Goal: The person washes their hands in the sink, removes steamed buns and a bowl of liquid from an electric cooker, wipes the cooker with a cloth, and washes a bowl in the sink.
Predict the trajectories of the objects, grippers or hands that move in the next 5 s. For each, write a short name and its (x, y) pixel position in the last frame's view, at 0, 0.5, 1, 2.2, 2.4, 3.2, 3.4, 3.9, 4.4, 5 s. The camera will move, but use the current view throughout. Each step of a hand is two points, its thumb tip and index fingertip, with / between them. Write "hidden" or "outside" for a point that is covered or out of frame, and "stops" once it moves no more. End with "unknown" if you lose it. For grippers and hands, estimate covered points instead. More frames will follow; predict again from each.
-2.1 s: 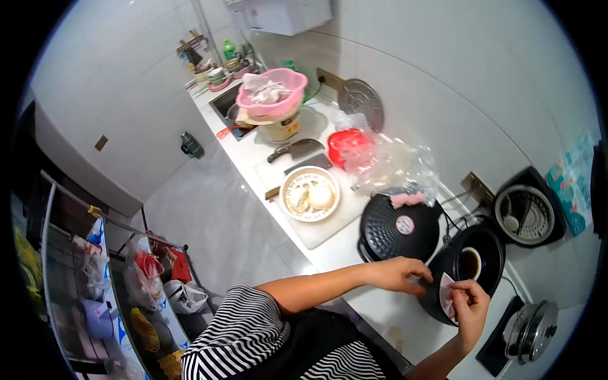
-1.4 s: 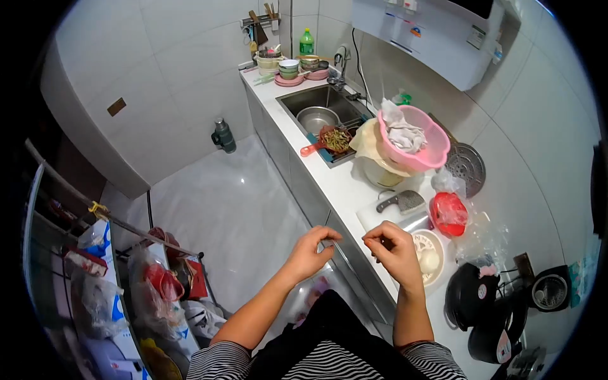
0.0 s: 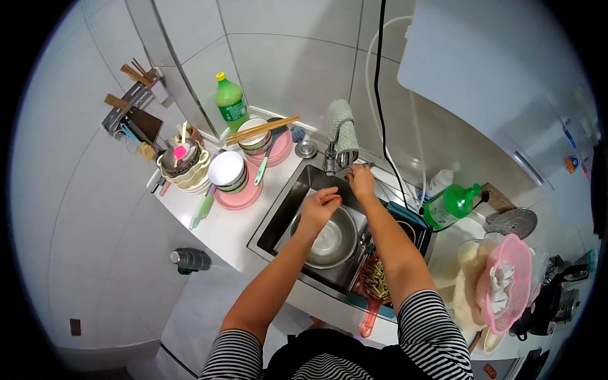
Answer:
left hand: (339, 200)/(337, 189) (347, 176)/(348, 170) (350, 172)/(345, 169) (344, 213)/(336, 187) (334, 214)/(327, 194) (330, 261)/(336, 243) (338, 291)/(354, 260) outside unknown
right hand: (350, 175)/(349, 165) (349, 170)/(352, 169) (347, 171)/(350, 170) (346, 175)/(351, 176) (348, 169)/(352, 169) (352, 279)/(347, 262) (371, 323)/(362, 305) outside unknown

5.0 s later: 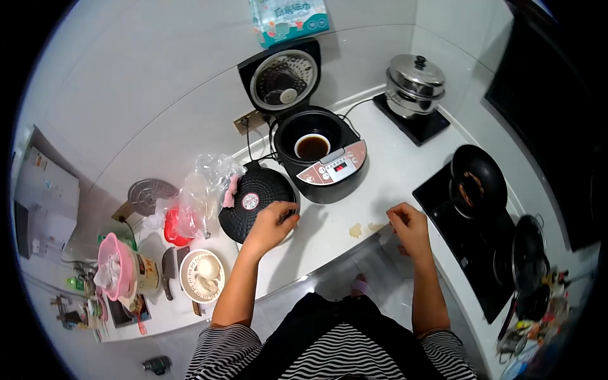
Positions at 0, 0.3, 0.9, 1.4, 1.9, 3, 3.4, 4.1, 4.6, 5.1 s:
white bowl of brown liquid: (312, 147) (312, 147) (312, 146) (312, 148) (313, 145) (311, 137) (310, 135) (301, 175) (308, 227) (319, 232)
left hand: (296, 219)/(295, 206) (285, 156)/(289, 154) (305, 150)/(302, 153) (302, 152)/(301, 154) (303, 149)/(301, 152) (293, 138)/(293, 141) (289, 142)/(291, 143) (275, 184)/(277, 178) (286, 235)/(286, 228) (302, 239)/(299, 232)
right hand: (391, 214)/(390, 214) (371, 151)/(371, 153) (325, 137)/(328, 141) (325, 141)/(325, 145) (325, 140)/(325, 143) (329, 131)/(329, 126) (326, 127)/(329, 125) (321, 168)/(325, 160) (327, 218)/(330, 210) (335, 225)/(336, 217)

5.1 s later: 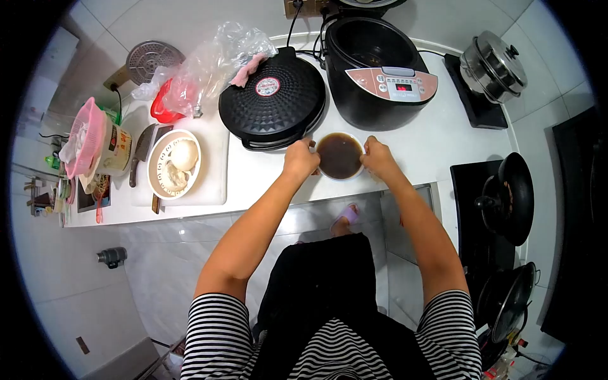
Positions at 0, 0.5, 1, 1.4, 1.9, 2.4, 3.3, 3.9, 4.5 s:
right hand: (361, 157)/(366, 149) (374, 148)/(379, 147) unknown

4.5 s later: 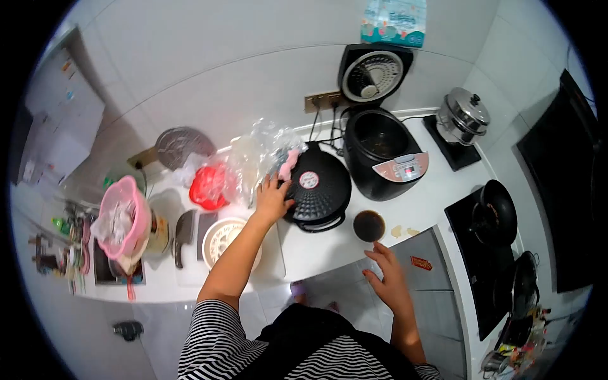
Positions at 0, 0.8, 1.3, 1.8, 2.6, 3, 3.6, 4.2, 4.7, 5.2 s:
pink cloth: (288, 165) (315, 164) (324, 200) (322, 200) (330, 192) (328, 194) (312, 191) (300, 169) (313, 183) (305, 182)
left hand: (292, 204)/(289, 180) (306, 157)/(305, 162) (323, 196)/(322, 186) (323, 179)/(323, 185) (345, 176)/(345, 185) (342, 180)/(341, 183) (325, 186)/(321, 182) (310, 170)/(306, 166) (321, 183)/(316, 164) (360, 64)/(343, 49)
right hand: (368, 271)/(369, 253) (338, 209)/(347, 186) (331, 196)/(333, 195) (345, 201)/(344, 195) (345, 186)/(335, 183) (343, 184)/(331, 179) (353, 188)/(342, 179) (364, 246)/(359, 243) (394, 314)/(392, 314) (421, 280)/(418, 280)

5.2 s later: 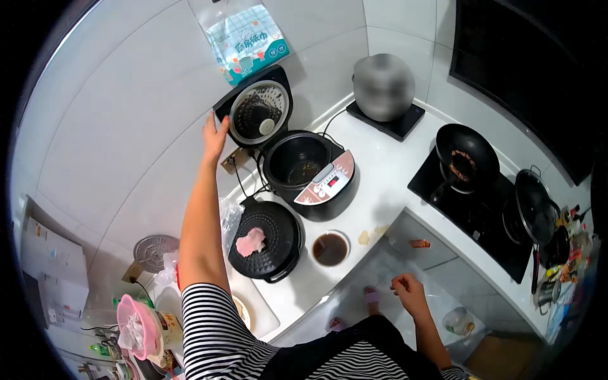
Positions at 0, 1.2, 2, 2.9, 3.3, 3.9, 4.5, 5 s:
rice cooker lid: (257, 109) (296, 155) stops
left hand: (227, 119)/(211, 112) (297, 205)/(294, 189) (298, 210)/(295, 193) (335, 258)/(327, 243) (330, 261)/(320, 246) (324, 268)/(314, 253) (326, 276)/(314, 262) (326, 276)/(314, 262)
right hand: (396, 282)/(395, 283) (354, 157)/(338, 145) (355, 158)/(340, 148) (340, 184)/(324, 170) (330, 186)/(310, 174) (338, 175)/(320, 163) (362, 177)/(348, 161) (359, 176)/(345, 161)

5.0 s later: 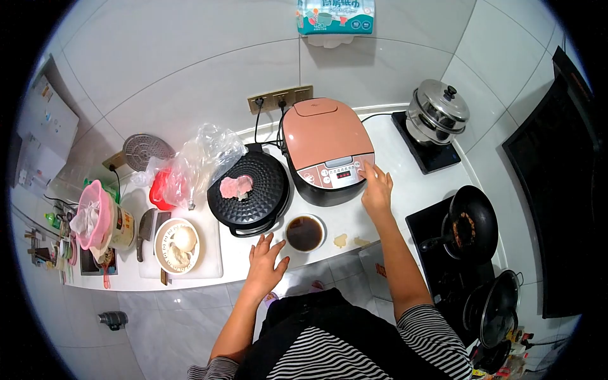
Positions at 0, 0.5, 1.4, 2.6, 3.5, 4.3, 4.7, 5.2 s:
grey cabinet door with red sticker: (376, 273) (376, 273) (376, 273) (378, 278) (355, 256) stops
plain grey cabinet door: hidden hidden (400, 329) (400, 329) (400, 329) (396, 331) (380, 348) (382, 365)
left hand: (288, 261)/(285, 241) (298, 260)/(295, 241) (330, 328)/(337, 319) (328, 335)/(334, 327) (303, 314)/(308, 304) (306, 316)/(312, 308) (314, 317)/(319, 308) (310, 308)/(315, 300)
right hand: (371, 185)/(367, 163) (371, 187)/(367, 169) (410, 308)/(415, 307) (391, 316)/(385, 313) (355, 291)/(360, 286) (391, 320)/(401, 315) (360, 360)/(368, 354) outside

